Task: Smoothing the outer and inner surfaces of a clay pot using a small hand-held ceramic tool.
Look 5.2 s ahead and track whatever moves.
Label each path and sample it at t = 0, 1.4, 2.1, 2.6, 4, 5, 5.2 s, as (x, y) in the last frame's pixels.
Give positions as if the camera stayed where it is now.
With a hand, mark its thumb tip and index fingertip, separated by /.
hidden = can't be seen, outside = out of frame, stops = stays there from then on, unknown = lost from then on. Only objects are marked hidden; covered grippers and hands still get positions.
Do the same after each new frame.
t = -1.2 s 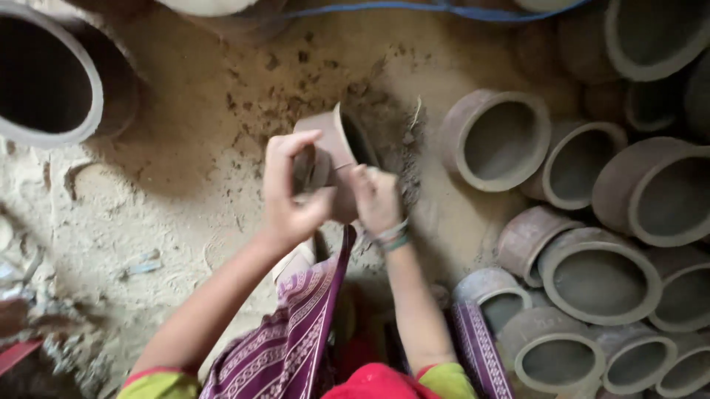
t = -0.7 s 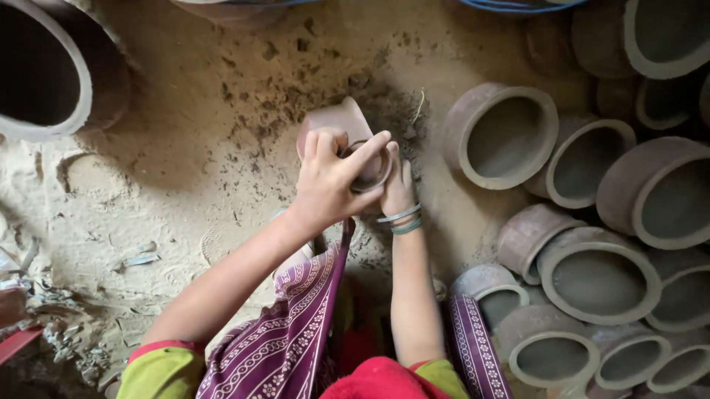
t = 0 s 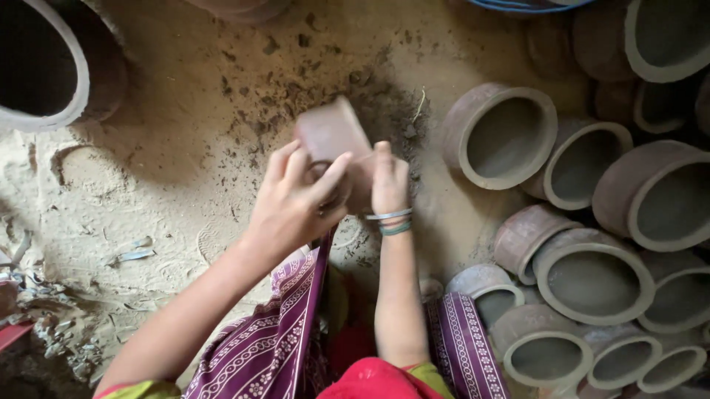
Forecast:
small reddish clay pot: (337, 152) (350, 157) (344, 169) (343, 171) (335, 164) (331, 169) (344, 174)
small ring-shaped smoothing tool: (326, 184) (275, 193) hidden hidden (323, 213) (332, 119) (336, 160)
left hand: (342, 202)/(348, 155) (290, 200)/(284, 170) (353, 221)/(368, 199) (317, 130)/(318, 111) (340, 220)/(322, 179) (349, 132)/(323, 105) (346, 164)/(327, 138)
right hand: (386, 142)/(364, 165) (385, 149)/(386, 173) (407, 160)/(366, 152) (397, 159)/(366, 150) (395, 164)/(360, 149) (359, 171)/(351, 168) (371, 168)/(351, 160)

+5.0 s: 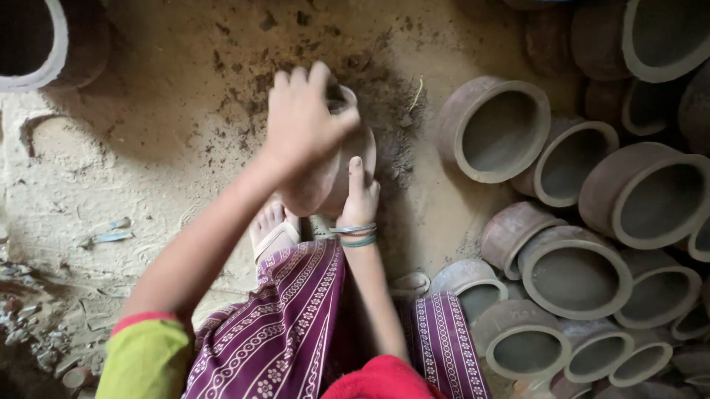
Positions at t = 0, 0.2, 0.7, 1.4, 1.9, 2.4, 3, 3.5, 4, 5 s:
small reddish clay pot: (331, 157) (345, 162) (335, 178) (360, 175) (364, 183) (368, 180) (344, 198) (345, 202) (354, 193) (386, 183)
small ring-shaped smoothing tool: (337, 104) (341, 146) (323, 152) (291, 164) (318, 185) (347, 220) (365, 128) (363, 143) (322, 126) (304, 206)
left hand: (354, 118)/(329, 89) (350, 151)/(332, 123) (316, 123)/(312, 108) (285, 184)/(305, 139) (329, 203)/(320, 166) (356, 233)/(358, 196) (361, 152)/(378, 110) (362, 185)/(380, 143) (319, 123)/(332, 130) (310, 220)/(314, 183)
right hand: (360, 160)/(350, 157) (373, 157)/(351, 149) (367, 193)/(354, 188) (432, 207)/(375, 179) (454, 212)/(375, 182) (445, 194)/(376, 171) (439, 228)/(358, 214) (451, 219)/(359, 203) (463, 258)/(396, 235) (405, 194)/(389, 179)

